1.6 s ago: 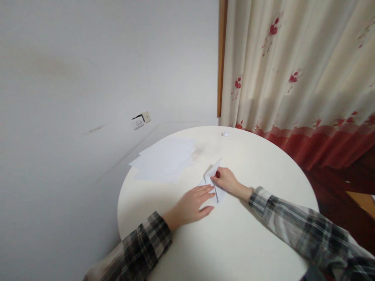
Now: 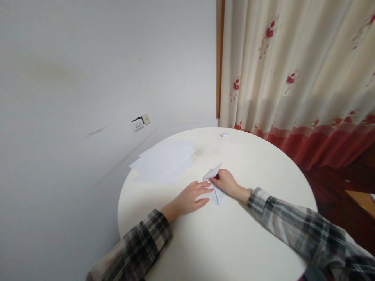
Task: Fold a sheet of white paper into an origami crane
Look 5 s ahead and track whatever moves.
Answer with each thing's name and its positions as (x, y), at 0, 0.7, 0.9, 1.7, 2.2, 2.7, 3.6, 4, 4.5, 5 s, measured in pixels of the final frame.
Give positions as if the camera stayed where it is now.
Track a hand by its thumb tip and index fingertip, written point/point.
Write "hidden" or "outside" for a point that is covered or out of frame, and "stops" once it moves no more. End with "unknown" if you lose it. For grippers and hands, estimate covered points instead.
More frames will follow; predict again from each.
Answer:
folded white origami paper: (213, 186) (208, 182) stops
left hand: (207, 200)/(213, 191) (202, 196)/(209, 185) (201, 193)/(207, 183) (202, 189)/(208, 179) (200, 177)/(198, 170) (201, 175)/(203, 170) (203, 175)/(202, 175) (205, 175)/(201, 177) (209, 172)/(207, 174) (210, 171)/(208, 173)

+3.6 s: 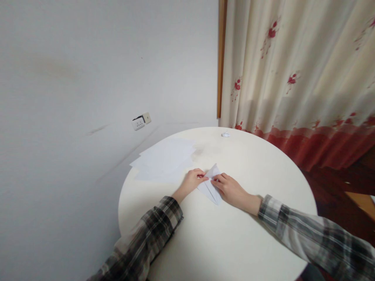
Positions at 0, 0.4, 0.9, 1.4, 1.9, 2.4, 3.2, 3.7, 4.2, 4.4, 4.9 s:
folded white origami paper: (211, 185) (211, 185) (212, 184) (212, 184) (214, 187) (220, 193) (220, 196) (219, 197) stops
left hand: (208, 179)/(207, 179) (210, 178)/(205, 180) (213, 175)/(211, 177) (215, 175)/(213, 176) (217, 178)/(214, 180) (221, 182)/(218, 184) (219, 177)/(217, 176) (217, 174)/(218, 174) (215, 170)/(216, 172) stops
right hand: (218, 188)/(211, 184) (217, 187)/(211, 184) (218, 188)/(211, 184) (218, 188)/(212, 184) (219, 177)/(221, 168) (216, 179)/(218, 178) (214, 181)/(221, 172) (214, 183)/(219, 173) stops

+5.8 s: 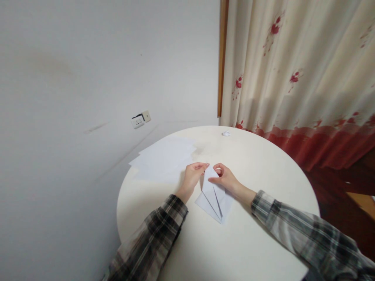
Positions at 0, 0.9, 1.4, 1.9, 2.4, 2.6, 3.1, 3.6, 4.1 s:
folded white origami paper: (213, 194) (211, 191) (212, 184) (213, 183) (212, 184) (213, 186) (212, 190) (212, 188) (209, 188)
left hand: (210, 164)/(209, 167) (207, 165)/(206, 166) (211, 170)/(210, 172) (211, 169)/(209, 172) (212, 171)/(209, 174) (212, 173)/(208, 176) (210, 184)/(209, 178) (208, 183)/(203, 185) (205, 178)/(204, 178)
right hand: (209, 180)/(214, 171) (211, 175)/(214, 170) (215, 170)/(218, 164) (215, 170)/(218, 164) (214, 171)/(217, 165) (212, 174)/(216, 168) (213, 182)/(213, 170) (214, 182)/(213, 169) (213, 183)/(213, 177)

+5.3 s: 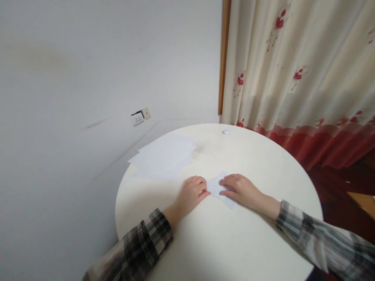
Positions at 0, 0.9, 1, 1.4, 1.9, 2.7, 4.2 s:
folded white origami paper: (219, 188) (218, 191) (218, 192) (219, 193) (219, 191) (217, 191) (222, 199)
left hand: (211, 192)/(207, 192) (213, 214)/(217, 198) (214, 214)/(218, 199) (214, 214)/(221, 200) (213, 220)/(219, 199) (206, 229)/(211, 206) (222, 245)/(231, 232)
right hand: (221, 194)/(220, 187) (219, 191)/(221, 190) (219, 192)/(220, 191) (220, 194)/(222, 193) (223, 189)/(223, 190) (221, 188)/(223, 188) (225, 194)/(224, 193)

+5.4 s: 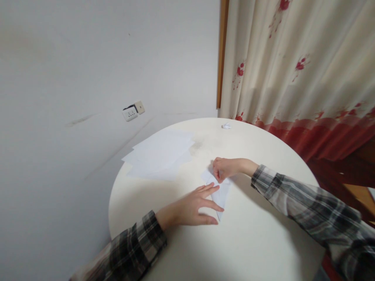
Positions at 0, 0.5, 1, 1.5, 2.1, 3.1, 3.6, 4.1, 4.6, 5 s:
folded white origami paper: (218, 189) (218, 189) (218, 189) (217, 189) (217, 190) (216, 187) (212, 185) (210, 185) (213, 190) (214, 188)
left hand: (217, 227)/(223, 212) (219, 230)/(225, 195) (219, 230)/(224, 198) unknown
right hand: (221, 182)/(218, 182) (221, 182)/(218, 183) (220, 182)/(217, 182) (220, 182)/(217, 182) (220, 182)/(217, 182) (219, 181)/(218, 181) (219, 187)/(209, 166) (215, 179)/(209, 166) (219, 181)/(212, 167) (219, 180)/(213, 166)

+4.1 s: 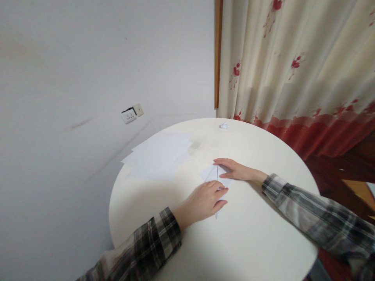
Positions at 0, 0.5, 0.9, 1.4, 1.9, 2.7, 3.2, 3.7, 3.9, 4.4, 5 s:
left hand: (228, 204)/(230, 194) (232, 211)/(236, 200) (232, 211)/(236, 200) (224, 228)/(233, 213) (221, 243)/(231, 223) (220, 214)/(222, 191) (216, 185)/(216, 171) (217, 200)/(218, 184) (199, 179)/(211, 165) (215, 178)/(211, 168) (212, 173)/(217, 163)
right hand: (220, 177)/(213, 165) (223, 179)/(216, 166) (224, 179)/(217, 166) (224, 178)/(217, 166) (224, 178)/(218, 165) (226, 178)/(221, 167) (224, 178)/(223, 163) (225, 179)/(220, 173) (226, 180)/(232, 184) (226, 176)/(227, 173) (227, 173)/(224, 170)

